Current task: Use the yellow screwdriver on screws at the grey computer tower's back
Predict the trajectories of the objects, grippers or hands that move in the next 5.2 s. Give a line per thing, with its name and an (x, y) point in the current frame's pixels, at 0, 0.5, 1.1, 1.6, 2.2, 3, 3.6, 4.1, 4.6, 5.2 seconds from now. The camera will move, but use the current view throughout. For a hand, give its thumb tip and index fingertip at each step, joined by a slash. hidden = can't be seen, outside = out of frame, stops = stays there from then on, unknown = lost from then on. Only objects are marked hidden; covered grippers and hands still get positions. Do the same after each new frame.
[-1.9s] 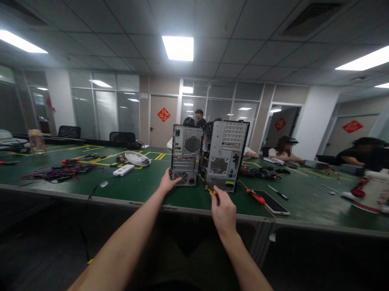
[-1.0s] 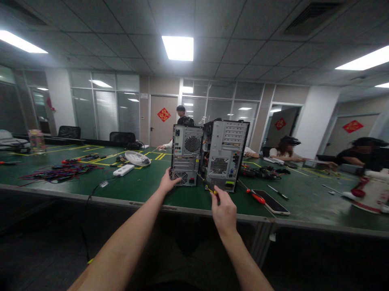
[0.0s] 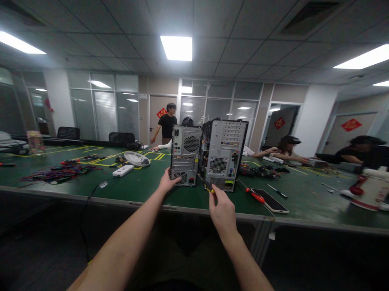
right hand: (212, 193)/(210, 185) (211, 192)/(209, 193) (213, 194)/(209, 188) stops

